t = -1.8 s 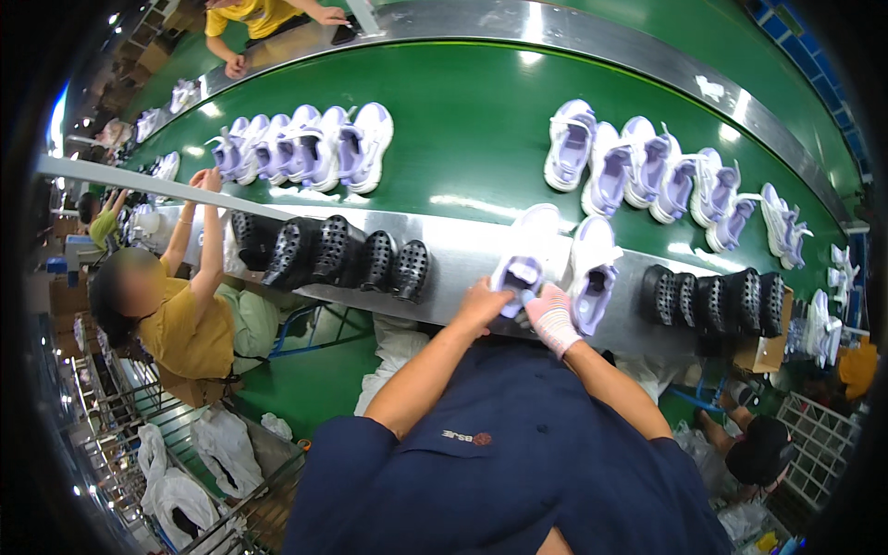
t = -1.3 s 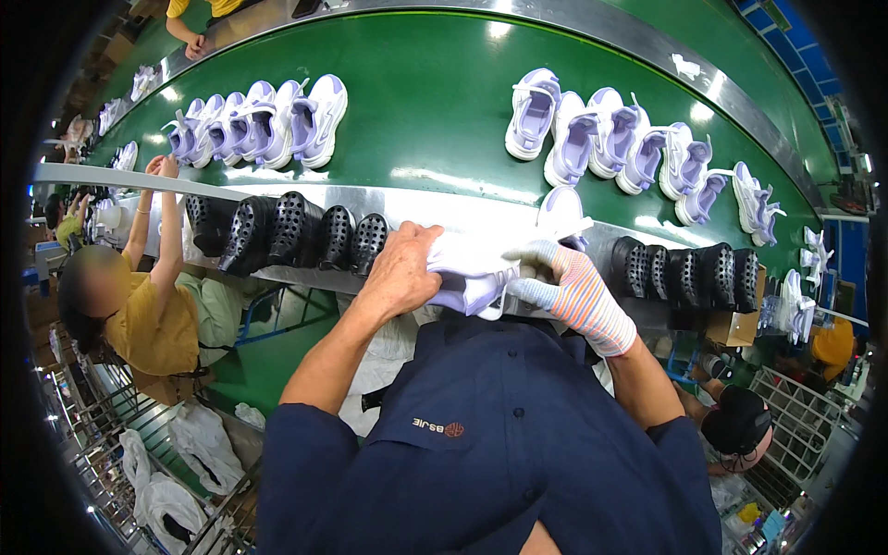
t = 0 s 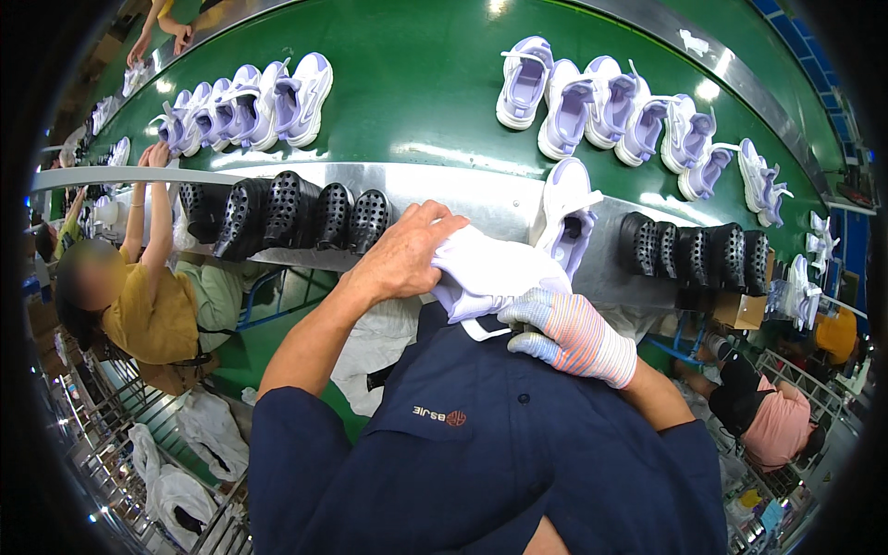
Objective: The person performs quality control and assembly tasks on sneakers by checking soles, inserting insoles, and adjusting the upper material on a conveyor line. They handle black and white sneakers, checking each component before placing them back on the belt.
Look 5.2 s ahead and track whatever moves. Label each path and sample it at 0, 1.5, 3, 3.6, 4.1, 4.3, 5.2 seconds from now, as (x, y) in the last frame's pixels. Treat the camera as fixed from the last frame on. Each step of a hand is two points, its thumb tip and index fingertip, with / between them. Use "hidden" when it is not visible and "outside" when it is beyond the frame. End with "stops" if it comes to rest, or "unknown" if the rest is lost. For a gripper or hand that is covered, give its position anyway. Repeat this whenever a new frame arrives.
white and lavender sneaker: (497, 273) (493, 278) (481, 194) (485, 208) stops
white and lavender sneaker: (565, 218) (565, 218) (593, 227) (615, 233) (628, 232) (613, 226) (611, 226)
left hand: (429, 264)/(463, 223) (447, 272)/(504, 234) (504, 241)/(488, 222) (560, 236)/(558, 222) (590, 262)/(602, 253) (575, 264)/(585, 254) (555, 242)/(540, 245)
right hand: (512, 346)/(509, 326) (522, 318)/(522, 303) (578, 259)/(599, 247) (588, 250)/(604, 224) (569, 257)/(580, 255) (567, 255)/(579, 259) (602, 219)/(588, 233)

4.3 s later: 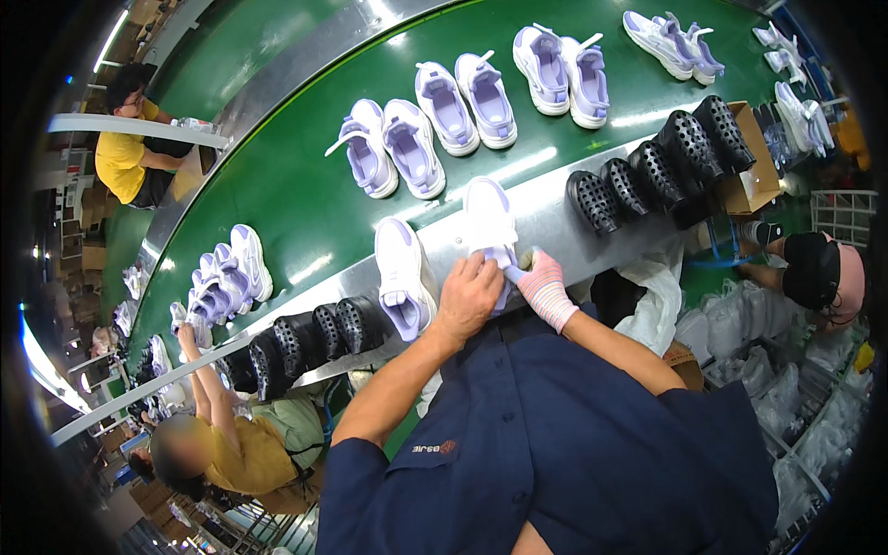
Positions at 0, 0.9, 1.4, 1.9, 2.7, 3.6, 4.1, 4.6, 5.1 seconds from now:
white and lavender sneaker: (405, 277) (405, 277) (405, 277) (405, 277) (405, 277) (431, 249) (396, 250) (276, 222) (282, 230)
white and lavender sneaker: (491, 236) (486, 240) (484, 239) (487, 237) (499, 233) (468, 216) (445, 226) (308, 209) (312, 213)
white and lavender sneaker: (413, 148) (413, 148) (413, 148) (413, 148) (413, 148) (413, 148) (413, 148) (413, 148) (394, 151)
white and lavender sneaker: (447, 108) (447, 108) (447, 108) (447, 108) (447, 108) (447, 108) (447, 108) (447, 108) (429, 117)
white and lavender sneaker: (487, 101) (487, 101) (487, 101) (487, 101) (487, 101) (487, 101) (487, 101) (487, 101) (462, 97)
white and lavender sneaker: (542, 69) (542, 69) (542, 69) (542, 69) (542, 69) (542, 69) (528, 76) (586, 52) (596, 53)
white and lavender sneaker: (586, 83) (586, 83) (586, 83) (586, 83) (586, 83) (586, 83) (566, 77) (615, 70) (633, 82)
left hand: (494, 284)/(497, 270) (479, 269)/(473, 276) (472, 270)/(477, 280) (476, 269)/(478, 278) (491, 283)/(484, 267) (501, 296)/(493, 288) (466, 289)/(448, 278) (317, 259)/(307, 248) (410, 204)/(395, 179)
right hand: (503, 270)/(522, 264) (492, 229)/(495, 247) (491, 250)/(493, 256) (494, 263)/(499, 268) (521, 263)/(531, 259) (461, 277)/(451, 268) (551, 129)/(560, 110) (598, 84)/(601, 81) (463, 158)/(459, 144)

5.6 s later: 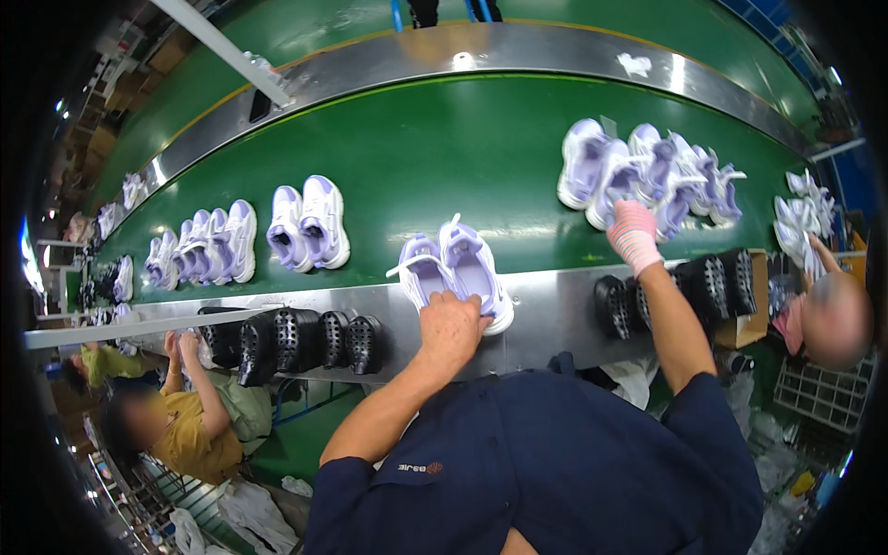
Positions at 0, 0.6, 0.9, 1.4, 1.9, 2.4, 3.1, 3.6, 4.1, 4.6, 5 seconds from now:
white and lavender sneaker: (426, 273) (462, 313) (462, 313) (462, 313) (462, 313) (462, 313) (462, 313) (462, 313) (462, 309) (466, 313) (511, 305)
white and lavender sneaker: (475, 273) (505, 308) (532, 307) (533, 308) (549, 299) (549, 299) (549, 299) (548, 299) (560, 302) stops
black perforated shoe insert: (668, 292) (668, 292) (668, 292) (679, 295) (682, 309) (594, 350) (556, 314) (555, 310) (568, 309) stops
left hand: (485, 324)/(473, 306) (499, 301)/(498, 287) (529, 304)/(517, 298) (530, 310)/(520, 297) (645, 313)/(637, 292) (585, 327)/(576, 321) (538, 323)/(534, 282) (485, 362)/(475, 340) (467, 364)/(457, 353) (460, 365)/(452, 355) (496, 362)/(493, 347)
right hand: (611, 221)/(615, 216) (665, 333)/(691, 328) (670, 323)/(692, 317) (684, 327)/(701, 318) (680, 351)/(698, 341) (591, 378)/(610, 377) (559, 329)/(571, 318) (566, 321)/(580, 308) (654, 312)/(668, 291) (677, 320)/(685, 309) (653, 325)/(664, 313)

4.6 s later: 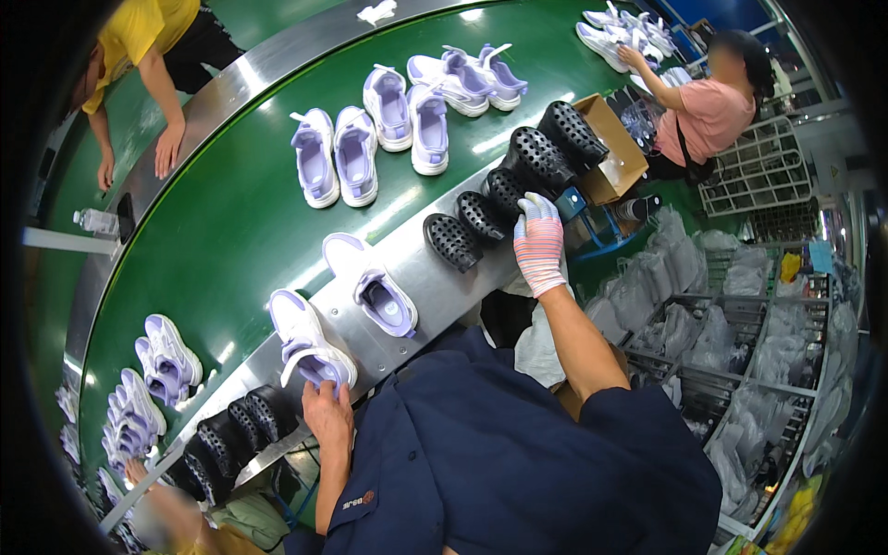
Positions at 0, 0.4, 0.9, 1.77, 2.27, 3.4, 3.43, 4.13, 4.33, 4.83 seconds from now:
white and lavender sneaker: (311, 343) (340, 311) (334, 306) (334, 306) (334, 306) (326, 305) (328, 309) (334, 310) (339, 320) (308, 312)
white and lavender sneaker: (370, 284) (370, 284) (370, 284) (370, 284) (370, 284) (370, 284) (370, 284) (370, 284) (370, 284) (353, 290)
black perforated shoe insert: (369, 284) (369, 284) (369, 284) (369, 284) (369, 284) (369, 284) (369, 284) (369, 284) (369, 284) (333, 291)
black perforated shoe insert: hidden hidden (215, 453) (339, 351) (339, 366) (351, 322) (354, 321) (355, 315) (343, 317) (312, 320)
left hand: (344, 388)/(331, 383) (368, 367)/(356, 355) (269, 452)/(265, 455) (322, 394)/(295, 378) (318, 332)/(321, 331) (334, 318)/(322, 325) (337, 318)/(326, 323) (359, 342)/(332, 318) (368, 371)/(351, 349) (366, 346)/(350, 342)
right hand: (518, 216)/(519, 201) (482, 241)/(485, 222) (401, 299)/(394, 290) (326, 367)/(320, 353) (357, 406)/(389, 382) (364, 343)/(366, 339) (369, 344)/(370, 340) (368, 317)/(371, 314) (395, 326)/(407, 312) (390, 318)/(390, 300)

